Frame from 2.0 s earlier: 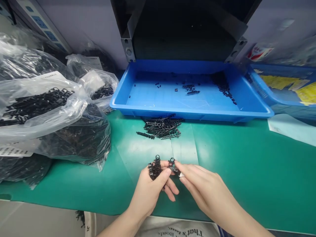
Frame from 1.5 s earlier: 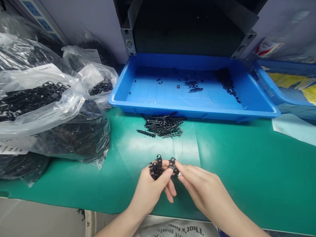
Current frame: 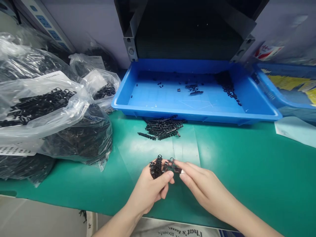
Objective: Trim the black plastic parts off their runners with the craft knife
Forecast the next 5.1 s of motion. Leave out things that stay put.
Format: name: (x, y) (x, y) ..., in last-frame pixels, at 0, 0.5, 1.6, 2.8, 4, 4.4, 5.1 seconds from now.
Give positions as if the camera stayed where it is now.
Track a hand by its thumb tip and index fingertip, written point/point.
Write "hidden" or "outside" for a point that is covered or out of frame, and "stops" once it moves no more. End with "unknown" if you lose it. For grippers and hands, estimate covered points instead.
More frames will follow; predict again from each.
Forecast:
white-handled craft knife: (182, 172) (178, 175) (197, 140) (190, 170) (196, 150) (203, 154) (202, 155)
bunch of black plastic parts: (157, 168) (156, 171) (163, 138) (161, 169) (152, 164) (154, 161) (162, 166)
pile of black plastic strips: (163, 128) (163, 128) (177, 145) (172, 141) stops
left hand: (173, 169)/(172, 177) (172, 169)/(169, 176) (169, 139)/(171, 135) (177, 174)/(175, 181) (166, 163)/(165, 164) (170, 160)/(169, 164) (180, 170)/(176, 168)
right hand: (182, 172)/(171, 161) (180, 175)/(170, 163) (195, 140)/(188, 137) (188, 171)/(177, 162) (188, 153)/(184, 144) (195, 154)/(193, 155) (188, 158)/(194, 168)

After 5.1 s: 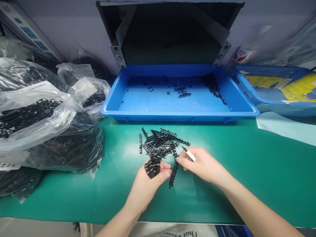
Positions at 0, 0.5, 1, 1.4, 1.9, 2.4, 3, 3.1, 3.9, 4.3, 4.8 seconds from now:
white-handled craft knife: (190, 154) (178, 175) (176, 178) (175, 175) (179, 145) (187, 150) (182, 170) (178, 172) (174, 175) (181, 159) (201, 156)
bunch of black plastic parts: (153, 167) (154, 170) (154, 171) (153, 169) outside hidden hidden hidden hidden hidden hidden
bunch of black plastic parts: hidden hidden hidden hidden hidden hidden (167, 162) (168, 164) (167, 167) (151, 166) (151, 182)
left hand: (169, 170)/(166, 168) (170, 172)/(172, 177) (169, 173)/(167, 182) (166, 169)/(167, 179) (4, 104)/outside (158, 166)/(159, 157) (167, 166)/(168, 163) (168, 166)/(168, 164) (169, 171)/(167, 172) (157, 163)/(156, 167) (160, 167)/(165, 158)
right hand: (176, 158)/(183, 167) (179, 176)/(168, 165) (177, 179)/(165, 166) (177, 177)/(167, 162) (173, 148)/(172, 143) (179, 154)/(177, 151) (183, 169)/(170, 158) (180, 174)/(168, 162) (175, 175)/(167, 163) (172, 161)/(176, 152) (193, 153)/(190, 151)

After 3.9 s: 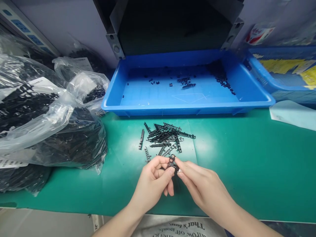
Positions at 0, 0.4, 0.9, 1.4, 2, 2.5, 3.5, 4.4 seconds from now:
white-handled craft knife: (179, 171) (186, 154) (208, 151) (191, 157) (177, 169) (175, 168) (189, 157) (173, 170)
bunch of black plastic parts: (172, 163) (155, 162) (155, 179) (157, 173) (157, 173) (156, 174) (142, 160) (152, 169)
left hand: (174, 166)/(172, 167) (160, 159)/(160, 162) (164, 163)/(170, 154) (173, 168)/(176, 164) (170, 164)/(171, 165) (169, 163)/(167, 169) (157, 154)/(160, 156) (167, 165)/(165, 164)
right hand: (181, 171)/(171, 159) (177, 156)/(180, 147) (200, 148)/(196, 146) (185, 159)/(179, 155) (179, 170)/(171, 158) (178, 170)/(170, 156) (177, 162)/(175, 162) (175, 171)/(166, 159)

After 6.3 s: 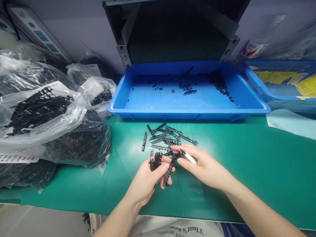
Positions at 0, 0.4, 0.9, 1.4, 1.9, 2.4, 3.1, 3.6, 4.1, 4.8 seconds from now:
white-handled craft knife: (189, 157) (187, 162) (178, 170) (178, 172) (183, 164) (184, 155) (177, 171) (175, 174) (187, 151) (192, 168)
bunch of black plastic parts: (156, 162) (157, 165) (158, 165) (159, 166) (152, 163) (131, 157) (154, 167) (155, 168) (136, 162) (161, 162)
left hand: (170, 162)/(171, 163) (171, 163)/(173, 170) (170, 165)/(169, 166) (172, 165)/(170, 165) (163, 160)/(161, 164) (146, 151)/(146, 153) (170, 167)/(168, 164) (169, 168)/(167, 169) (151, 158)/(150, 160) (175, 166)/(169, 165)
right hand: (178, 157)/(171, 151) (173, 160)/(169, 163) (179, 172)/(170, 160) (179, 173)/(171, 161) (176, 162)/(173, 151) (179, 157)/(174, 154) (178, 171)/(168, 160) (178, 174)/(168, 162) (184, 153)/(181, 148) (189, 162)/(179, 164)

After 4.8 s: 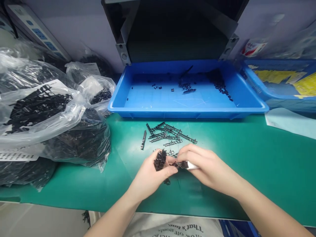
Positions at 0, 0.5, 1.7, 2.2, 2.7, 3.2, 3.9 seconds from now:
white-handled craft knife: (191, 165) (179, 164) (172, 165) (182, 174) (173, 172) (172, 174) (184, 151)
bunch of black plastic parts: (160, 160) (156, 160) (128, 158) (149, 166) (152, 165) (153, 167) (136, 158)
left hand: (174, 164)/(167, 163) (170, 160)/(168, 159) (142, 155)/(140, 159) (164, 174)/(158, 169) (169, 168)/(166, 170) (168, 168)/(164, 174) (150, 157)/(148, 161)
right hand: (188, 160)/(178, 162) (180, 166)/(171, 155) (166, 170)/(171, 167) (177, 173)/(165, 171) (174, 174)/(165, 162) (173, 174)/(163, 163) (180, 153)/(177, 151)

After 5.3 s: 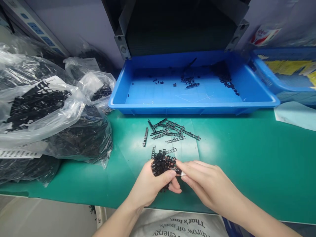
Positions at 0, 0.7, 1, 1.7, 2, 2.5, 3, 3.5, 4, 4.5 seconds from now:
white-handled craft knife: (183, 174) (181, 174) (178, 172) (176, 172) (176, 172) (185, 172) (190, 169) (177, 171) (175, 173) (181, 151)
bunch of black plastic parts: (162, 165) (161, 164) (160, 164) hidden (31, 101) (33, 107) stops
black plastic strip with ring: hidden hidden hidden (164, 171) (164, 171) (168, 176) (167, 177) (168, 164) (169, 165) (146, 160)
left hand: (176, 170)/(178, 175) (176, 168)/(176, 180) (174, 165)/(176, 177) outside (41, 101)/(34, 89) (166, 179)/(166, 170) (174, 181)/(173, 177) (166, 167)/(168, 165) (168, 166)/(169, 166) (151, 159)/(148, 165)

